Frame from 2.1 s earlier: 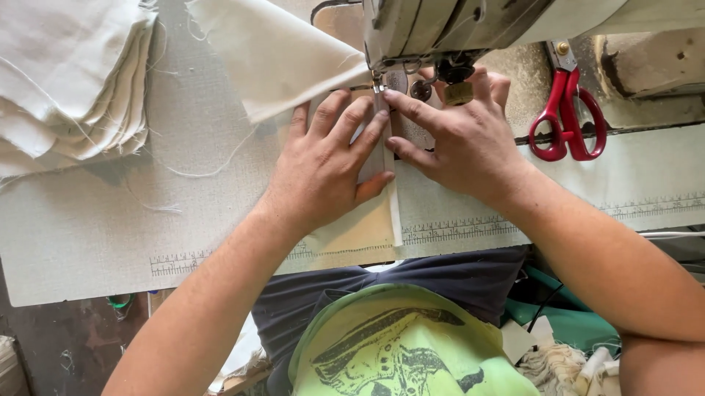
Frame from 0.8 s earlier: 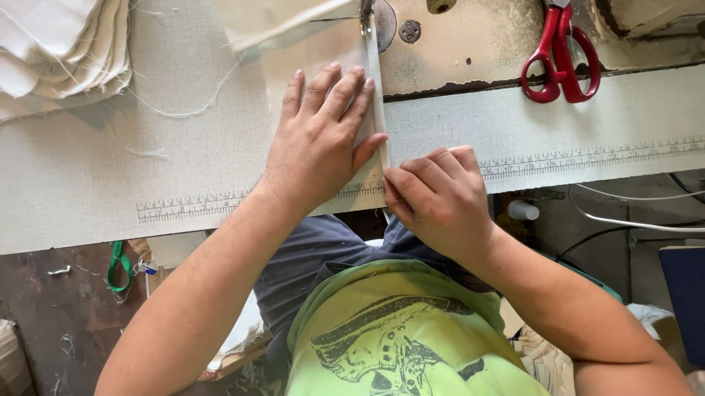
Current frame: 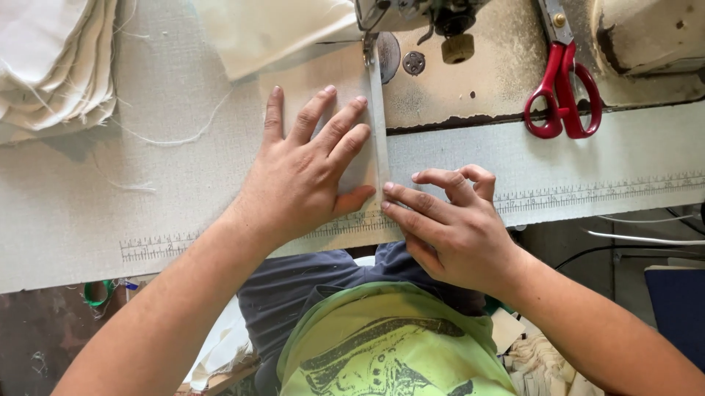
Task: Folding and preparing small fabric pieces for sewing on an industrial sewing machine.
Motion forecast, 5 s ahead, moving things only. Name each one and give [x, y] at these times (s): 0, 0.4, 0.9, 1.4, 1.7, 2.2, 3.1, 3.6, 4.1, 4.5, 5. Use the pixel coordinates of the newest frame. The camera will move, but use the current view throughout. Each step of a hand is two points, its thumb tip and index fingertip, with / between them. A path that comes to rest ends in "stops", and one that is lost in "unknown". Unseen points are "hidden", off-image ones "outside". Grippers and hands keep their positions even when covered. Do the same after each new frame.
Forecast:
small white fabric piece: [323, 132] [316, 75] [316, 17] [282, 30] stops
small white fabric piece: hidden hidden hidden hidden [33, 15] [330, 216] [349, 226] [353, 217] [348, 216] [347, 215] [340, 216]
left hand: [378, 192]/[364, 128] [373, 147]/[361, 76] [371, 76]/[361, 3] [217, 1]/outside [64, 32]/[22, 26] [335, 194]/[292, 117] [311, 178]/[308, 170] [283, 154]/[297, 156] [293, 163]/[292, 142] [296, 150]/[294, 149] [289, 148]/[292, 153]
right hand: [400, 221]/[384, 208] [396, 172]/[379, 159] [399, 113]/[374, 97] [433, 131]/[413, 118] [412, 154]/[402, 140] [424, 153]/[417, 137] [417, 194]/[415, 158] [429, 156]/[425, 162] [413, 170]/[423, 168] [422, 164]/[420, 165] [414, 173]/[419, 176]

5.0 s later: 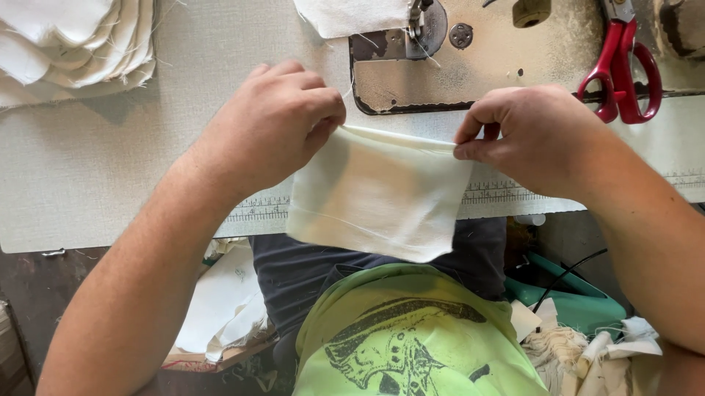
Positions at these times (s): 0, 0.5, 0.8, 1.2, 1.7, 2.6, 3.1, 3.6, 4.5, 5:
small white fabric piece: [377, 192] [387, 188] [382, 179] [365, 184] [366, 186] [374, 117] [374, 111] [384, 109] [373, 44] outside
left hand: [330, 119]/[333, 125] [323, 122]/[332, 128] [324, 104]/[340, 116] [322, 127]/[326, 110] [416, 183]/[409, 123] [429, 129]/[417, 44] [427, 133]/[426, 44] [433, 168]/[419, 89] [419, 128]/[411, 34] [422, 51]/outside
right hand: [457, 152]/[462, 156] [465, 144]/[461, 147] [460, 134]/[460, 134] [446, 204]/[430, 192] [425, 153]/[424, 119] [424, 79]/[424, 20] [421, 83]/[431, 16] [437, 192]/[436, 186] [435, 151]/[427, 137] [428, 92]/[421, 71]

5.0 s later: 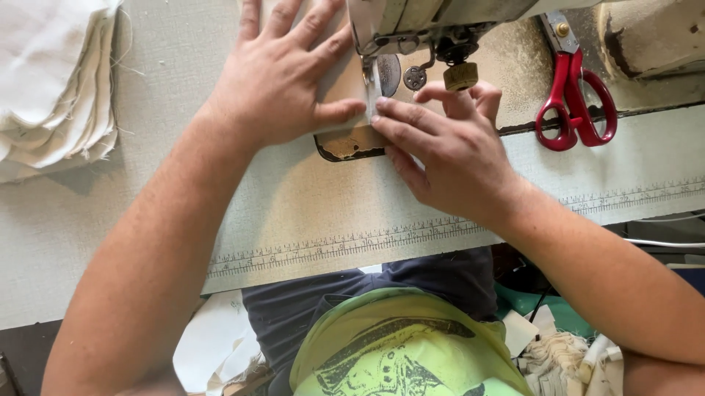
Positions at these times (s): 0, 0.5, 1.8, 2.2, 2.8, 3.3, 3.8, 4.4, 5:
small white fabric piece: [319, 53] [300, 45] stops
small white fabric piece: hidden hidden [371, 232] [371, 231] [361, 239] [356, 236] [353, 229] [343, 198] [330, 170]
right hand: [382, 141]/[371, 123] [435, 147]/[431, 125] [423, 189]/[421, 165] [437, 156]/[430, 171] [431, 193]/[434, 191] [434, 194]/[433, 193] [430, 208]/[422, 205] [398, 171]/[399, 155] [376, 141]/[380, 92]

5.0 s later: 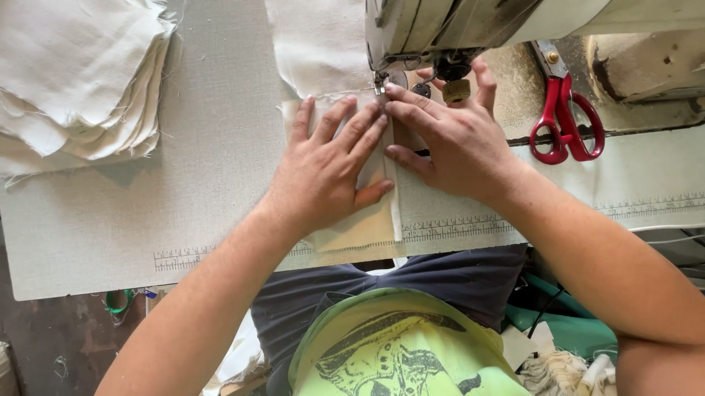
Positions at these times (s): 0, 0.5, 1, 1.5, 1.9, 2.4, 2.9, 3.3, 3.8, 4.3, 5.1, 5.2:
small white fabric piece: [343, 172] [344, 166] [341, 161] [341, 160] [337, 122] [332, 72] [326, 60] stops
small white fabric piece: hidden hidden hidden hidden hidden hidden hidden [99, 74] [373, 216] [370, 227] [361, 227] [355, 224]
left hand: [395, 186]/[386, 115] [394, 181]/[387, 107] [392, 188]/[382, 135] [389, 197]/[385, 142] [385, 171]/[378, 120] [383, 108]/[374, 44] [285, 38]/[256, 46] [100, 71]/[81, 70] [380, 245]/[382, 198] [318, 175]/[322, 177] [311, 163]/[309, 171] [308, 159]/[307, 167]
right hand: [385, 148]/[390, 105] [686, 96]/[675, 121] [396, 232]/[404, 223] [405, 236]/[393, 225] [408, 204]/[392, 193] [405, 146]/[384, 133] [450, 147]/[434, 129] [450, 184]/[446, 161] [423, 201]/[423, 186] [429, 175]/[430, 169] [431, 182]/[432, 182] [434, 178]/[433, 176]

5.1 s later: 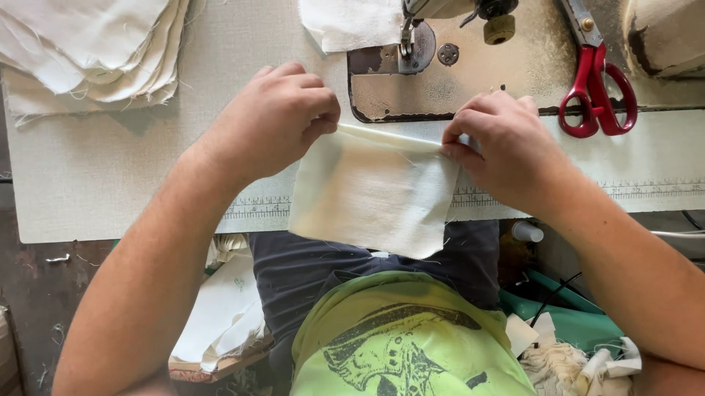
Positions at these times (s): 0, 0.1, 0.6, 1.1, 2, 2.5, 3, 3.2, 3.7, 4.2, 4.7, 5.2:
small white fabric piece: [374, 189] [369, 185] [370, 184] [349, 196] [364, 131] [369, 126] [367, 121] [368, 121] [363, 108] [361, 48] [362, 7] [352, 12]
left hand: [328, 118]/[326, 126] [326, 114]/[324, 122] [327, 114]/[328, 122] [338, 131]/[326, 125] [416, 133]/[408, 75] [417, 131]/[409, 69] [419, 148]/[405, 99] [424, 152]/[406, 100] [410, 169]/[401, 108] [409, 117]/[401, 48] [410, 52]/outside [132, 44]/[91, 24]
right hand: [449, 147]/[450, 147] [453, 143]/[452, 140] [446, 145]/[443, 148] [421, 225]/[412, 205] [410, 100]/[415, 55] [617, 69]/[608, 61] [414, 187]/[423, 185] [421, 190]/[426, 186] [426, 200]/[412, 185] [423, 142]/[411, 127] [421, 84]/[410, 65] [485, 147]/[480, 125]

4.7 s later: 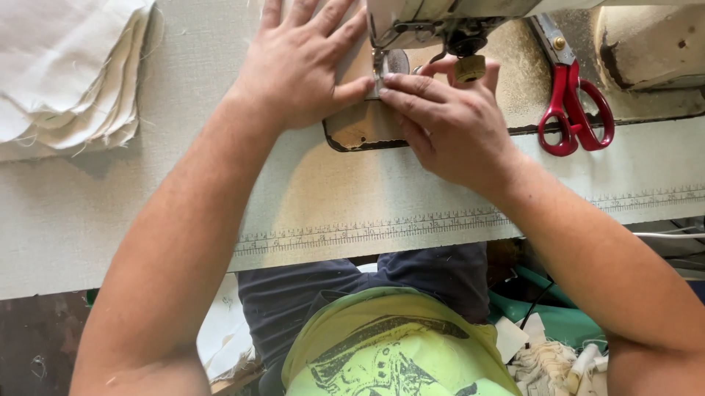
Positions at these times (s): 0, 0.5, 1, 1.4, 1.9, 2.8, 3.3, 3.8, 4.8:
small white fabric piece: hidden [69, 53] [285, 160] [375, 218] [369, 218] [359, 215] [361, 214] [369, 208] [322, 208]
left hand: [380, 78]/[369, 2] [83, 81]/[34, 63] [331, 195]/[299, 164] [328, 184]/[320, 170] [291, 155]/[310, 168] [310, 148]/[319, 152] [306, 147]/[317, 149] [307, 144]/[317, 148] [385, 198]/[359, 148]
right hand: [393, 111]/[380, 92] [461, 173]/[454, 152] [454, 178]/[445, 165] [432, 181]/[434, 156] [430, 161]/[428, 166] [429, 177]/[426, 168] [433, 181]/[435, 168] [434, 174]/[434, 162] [410, 279]/[389, 266]

